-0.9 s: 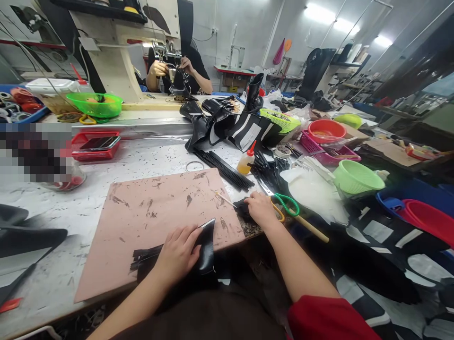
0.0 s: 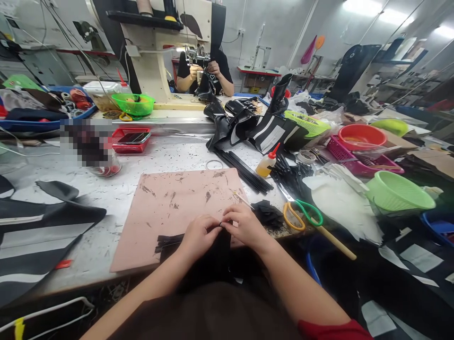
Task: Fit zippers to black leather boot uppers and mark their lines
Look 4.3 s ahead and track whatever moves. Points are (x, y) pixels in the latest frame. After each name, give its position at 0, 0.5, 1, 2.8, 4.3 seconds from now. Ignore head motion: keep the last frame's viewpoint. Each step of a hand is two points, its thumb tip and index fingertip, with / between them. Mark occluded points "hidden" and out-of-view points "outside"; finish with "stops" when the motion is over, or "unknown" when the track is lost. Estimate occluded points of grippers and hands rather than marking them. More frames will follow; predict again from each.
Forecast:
black leather boot upper: (211, 255) (210, 257) (208, 258) (189, 221) (194, 238)
left hand: (220, 227)/(223, 228) (219, 228)/(222, 231) (218, 230)/(221, 230) (162, 248)/(167, 237) (162, 279)/(166, 267)
right hand: (223, 222)/(222, 224) (223, 224)/(220, 228) (228, 214)/(228, 218) (216, 230)/(223, 228) (162, 243)/(169, 243)

